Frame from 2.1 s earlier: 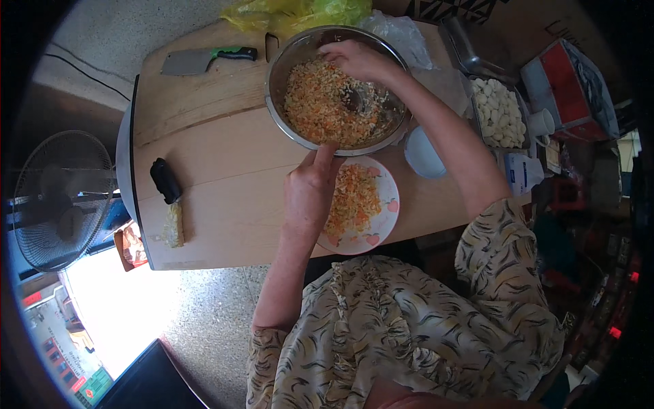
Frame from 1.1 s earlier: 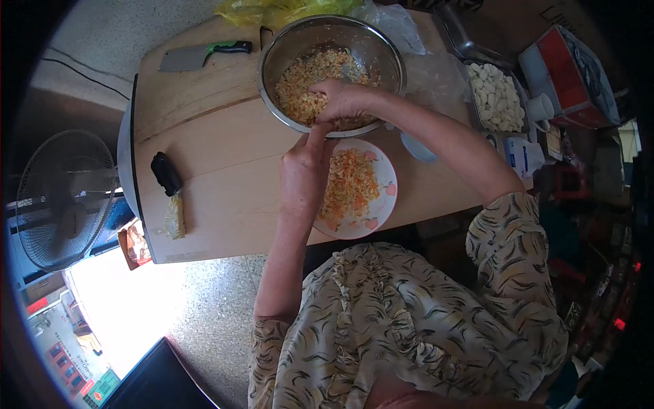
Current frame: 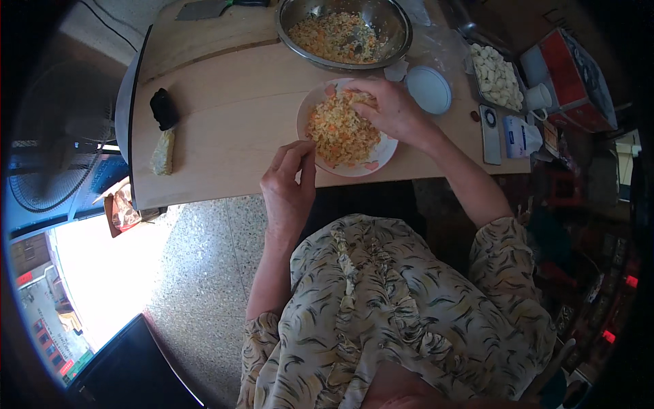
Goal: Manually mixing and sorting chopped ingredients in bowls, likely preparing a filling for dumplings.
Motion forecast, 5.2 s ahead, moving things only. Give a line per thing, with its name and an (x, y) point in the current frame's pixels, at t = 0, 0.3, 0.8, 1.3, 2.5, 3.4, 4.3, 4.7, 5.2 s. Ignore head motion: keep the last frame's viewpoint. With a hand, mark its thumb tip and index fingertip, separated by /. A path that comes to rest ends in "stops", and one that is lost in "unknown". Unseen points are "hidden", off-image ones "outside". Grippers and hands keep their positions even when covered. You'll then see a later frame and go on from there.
left hand: (311, 154)/(311, 145) (318, 159)/(317, 153) (320, 159)/(319, 154) (321, 161)/(321, 154) (322, 162)/(323, 155) (325, 165)/(326, 158) stops
right hand: (356, 109)/(348, 88) (354, 141)/(346, 128) (351, 153)/(342, 144) (354, 148)/(356, 115) (354, 104)/(347, 84) (332, 157)/(319, 144) (370, 153)/(356, 122) (351, 123)/(346, 101) (341, 142)/(331, 130)

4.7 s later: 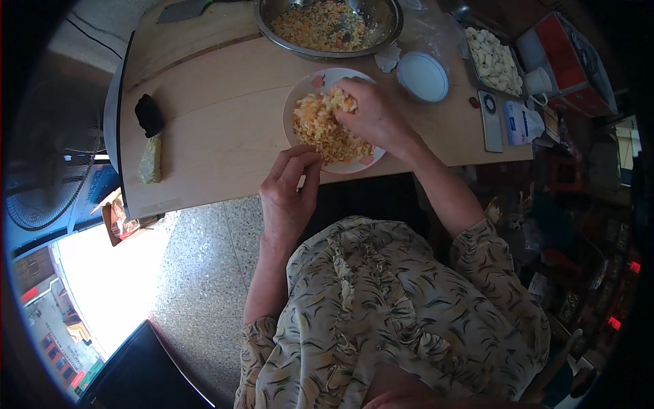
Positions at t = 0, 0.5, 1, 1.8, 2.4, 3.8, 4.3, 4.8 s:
right hand: (342, 116)/(335, 93) (332, 137)/(321, 124) (337, 139)/(320, 125) (354, 99)/(348, 88) (335, 144)/(327, 113) (339, 107)/(320, 99) (361, 113)/(346, 92) (362, 148)/(350, 115)

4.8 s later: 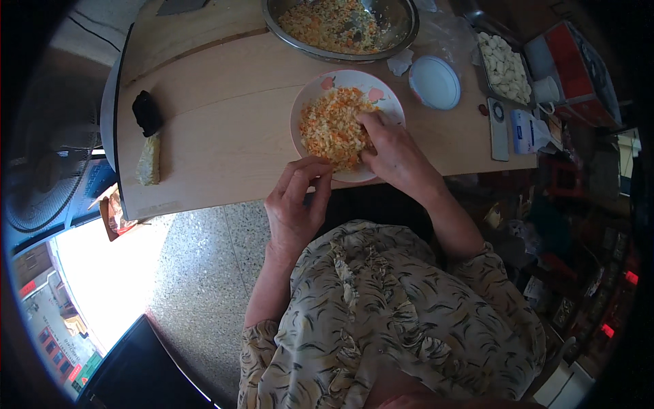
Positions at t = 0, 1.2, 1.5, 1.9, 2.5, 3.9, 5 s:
left hand: (326, 175)/(324, 168) (319, 179)/(319, 174) (321, 181)/(319, 176) (319, 184)/(319, 177) (325, 187)/(325, 182) (328, 186)/(327, 182) (321, 186)/(325, 176)
right hand: (369, 153)/(358, 119) (348, 133)/(338, 91) (338, 141)/(319, 114) (370, 131)/(357, 96) (336, 146)/(314, 128) (359, 129)/(347, 118) (375, 144)/(368, 136)

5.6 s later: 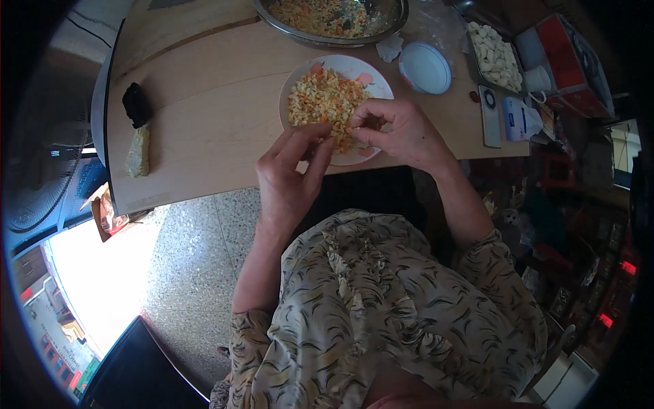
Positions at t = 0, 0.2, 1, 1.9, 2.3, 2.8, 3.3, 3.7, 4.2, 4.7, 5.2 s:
small vegetable scrap: (349, 127) (348, 125) (345, 113) (345, 115) (347, 116) (347, 102) (348, 91) (344, 103) hidden hidden hidden
left hand: (326, 143)/(325, 130) (341, 135)/(338, 123) (334, 119)/(337, 112) (338, 122)/(337, 122) (338, 125)/(339, 121) (341, 111)/(337, 107) (338, 106)/(336, 92) (340, 114)/(337, 109) (313, 124)/(321, 118) (326, 131)/(324, 119) (341, 128)/(340, 120)
right hand: (356, 135)/(355, 131) (356, 131)/(352, 126) (356, 115)/(351, 112) (350, 120)/(350, 117) (353, 117)/(354, 118) (352, 103)/(355, 107) (353, 93)/(356, 99) (347, 102)/(355, 104) (370, 120)/(370, 118) (364, 124)/(366, 120) (359, 120)/(361, 120)

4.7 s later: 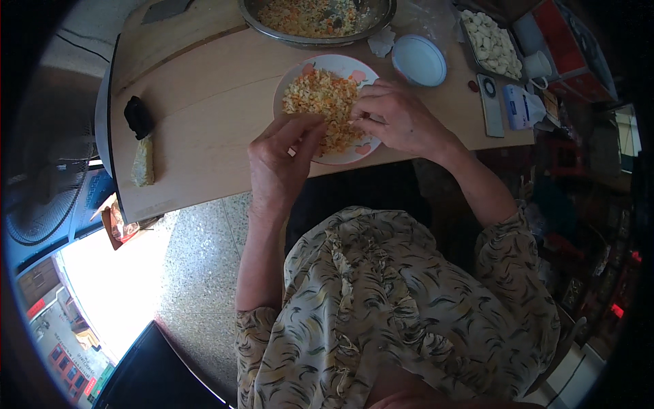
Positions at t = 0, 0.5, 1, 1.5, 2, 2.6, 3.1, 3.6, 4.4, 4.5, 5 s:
small vegetable scrap: hidden (347, 116) (336, 83) (328, 93) hidden hidden hidden hidden hidden hidden hidden
left hand: (321, 131)/(318, 119) (335, 127)/(333, 119) (328, 90)/(324, 83) (321, 107)/(320, 99) (308, 147)/(314, 137) (312, 148)/(316, 139) (309, 147)/(314, 139) (306, 146)/(307, 137) (300, 141)/(299, 132) stops
right hand: (359, 121)/(362, 117) (352, 118)/(354, 117) (342, 84)/(344, 85) (333, 94)/(341, 93) (315, 146)/(298, 111) (360, 129)/(343, 87) (336, 94)/(318, 76) (349, 95)/(323, 85) (324, 132)/(324, 99) (328, 103)/(318, 83) (349, 68)/(342, 58)

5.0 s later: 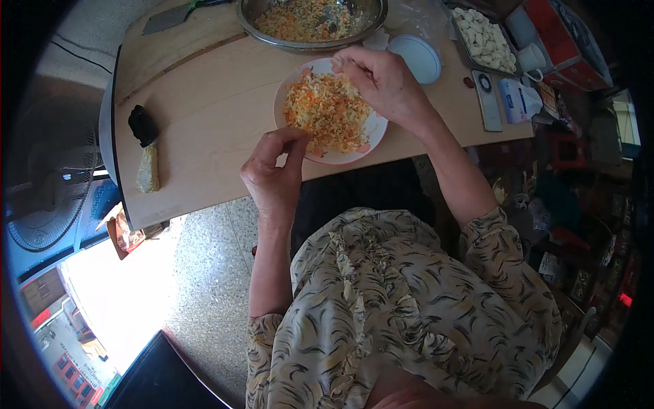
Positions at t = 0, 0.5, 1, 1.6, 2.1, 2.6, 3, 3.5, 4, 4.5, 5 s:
small vegetable scrap: hidden hidden hidden hidden (336, 114) (334, 120) (329, 121) (326, 118) (330, 118) (334, 132) (344, 140)
left hand: (301, 140)/(299, 133) (313, 147)/(318, 132) (326, 153)/(325, 147) (306, 150)/(314, 133) (327, 134)/(321, 121) (329, 129)/(328, 124) (324, 125)/(323, 122) (320, 116)/(321, 111) (326, 121)/(324, 116) (329, 144)/(326, 133) (338, 151)/(334, 144)
right hand: (345, 70)/(338, 61) (332, 119)/(323, 103) (340, 75)/(329, 63) (362, 116)/(356, 107) (349, 115)/(339, 110) (346, 120)/(340, 114) (336, 126)/(339, 119) (338, 128)/(338, 125) (338, 118)/(340, 117) (340, 134)/(342, 133) (344, 140)/(350, 141)

